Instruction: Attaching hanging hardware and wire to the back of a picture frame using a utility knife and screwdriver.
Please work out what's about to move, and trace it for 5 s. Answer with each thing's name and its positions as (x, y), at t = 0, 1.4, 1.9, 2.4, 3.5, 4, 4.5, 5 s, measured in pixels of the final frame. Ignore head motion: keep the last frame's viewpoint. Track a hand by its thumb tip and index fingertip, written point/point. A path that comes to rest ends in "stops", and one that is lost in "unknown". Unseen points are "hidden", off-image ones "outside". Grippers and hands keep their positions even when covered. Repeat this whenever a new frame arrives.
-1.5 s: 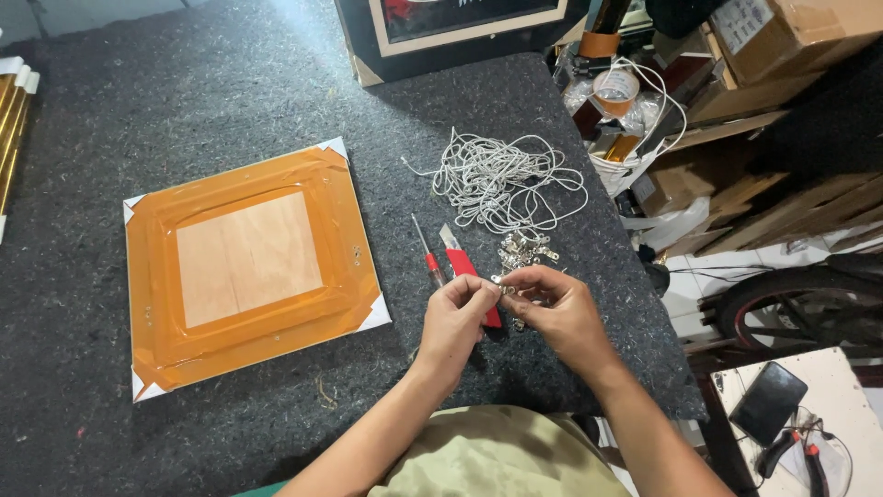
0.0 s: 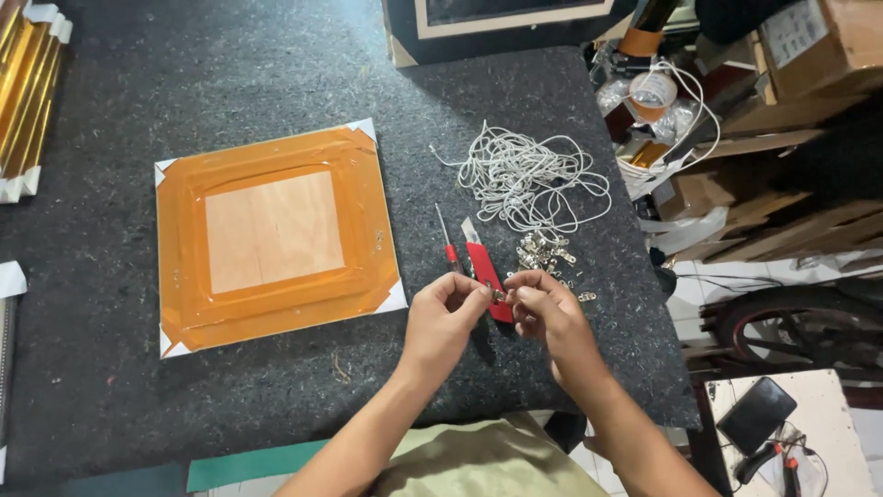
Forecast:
small metal ring hanger: (497, 294) (351, 338) (359, 350) (371, 334) (362, 312) (372, 320) stops
small metal ring hanger: (505, 297) (356, 343) (364, 355) hidden (369, 315) (377, 324) (389, 312) (549, 291)
left hand: (487, 293)/(488, 298) (349, 374)/(323, 347) (343, 369)/(328, 352) (343, 338)/(347, 335) (347, 332)/(350, 305) (364, 338)/(366, 317) (364, 322)/(372, 316) (365, 319)/(368, 317)
right hand: (522, 291)/(507, 285) (372, 339)/(382, 312) (385, 346)/(406, 339) (394, 331)/(419, 320) (379, 318)/(390, 307) (388, 315)/(384, 327) (404, 300)/(395, 308) (559, 305)/(551, 301)

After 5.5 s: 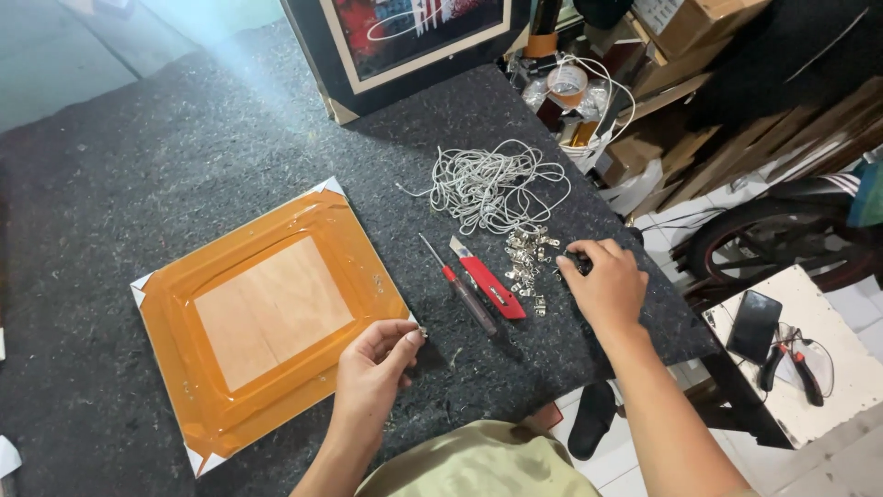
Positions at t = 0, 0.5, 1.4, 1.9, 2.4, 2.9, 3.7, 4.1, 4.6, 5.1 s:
small metal ring hanger: (422, 331) (391, 332) (377, 344) (381, 343) (379, 344) (377, 343) (383, 346) (378, 344) stops
left hand: (419, 336)/(420, 332) (386, 336)/(389, 334) (374, 354)/(373, 342) (375, 355)/(374, 342) (371, 359)/(368, 349) (367, 360)/(363, 355) (370, 363)/(368, 357) (364, 359)/(362, 356) stops
right hand: (560, 258)/(568, 253) (569, 252)/(563, 257) (386, 355)/(383, 337) (394, 348)/(396, 336) (394, 338)/(393, 335) (395, 340)/(392, 339) (397, 331)/(397, 351) (392, 346)/(407, 324) (392, 347)/(405, 318) (388, 345)/(402, 316)

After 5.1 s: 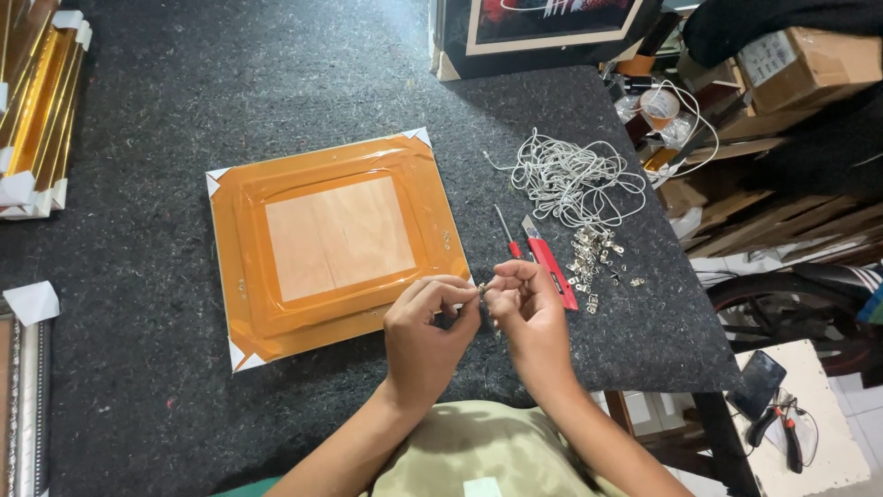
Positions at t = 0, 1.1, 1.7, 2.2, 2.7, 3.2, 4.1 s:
red and clear screwdriver: (515, 250) (515, 250) (506, 267) (496, 266) (486, 267) (484, 258) (463, 226)
small metal ring hanger: (480, 289) (450, 279) (435, 254) (448, 237) (448, 237) stops
small dark screw: (483, 287) (453, 277) (452, 253) (451, 236) (449, 237) stops
left hand: (473, 295)/(478, 292) (445, 286)/(446, 279) (428, 259)/(429, 251) (442, 241)/(446, 236) (442, 241)/(444, 235) (442, 244)/(448, 237) (443, 244)/(450, 241)
right hand: (487, 291)/(499, 270) (518, 296)/(513, 268) (521, 276)/(509, 260) (515, 286)/(501, 260) (503, 288)/(488, 264) (515, 282)/(494, 248) (483, 226)/(473, 227)

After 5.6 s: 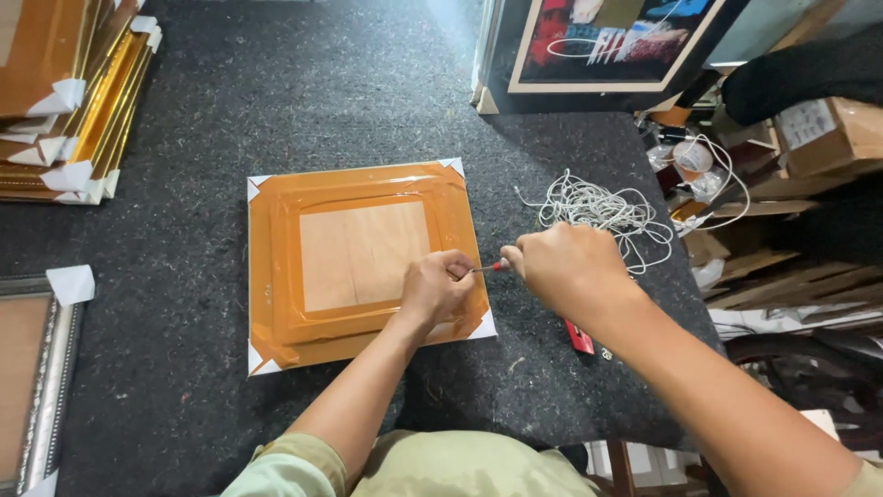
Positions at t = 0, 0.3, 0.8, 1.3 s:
right hand: (511, 253)/(529, 260) (537, 280)/(520, 244) (515, 233)/(530, 244) (530, 275)/(516, 265)

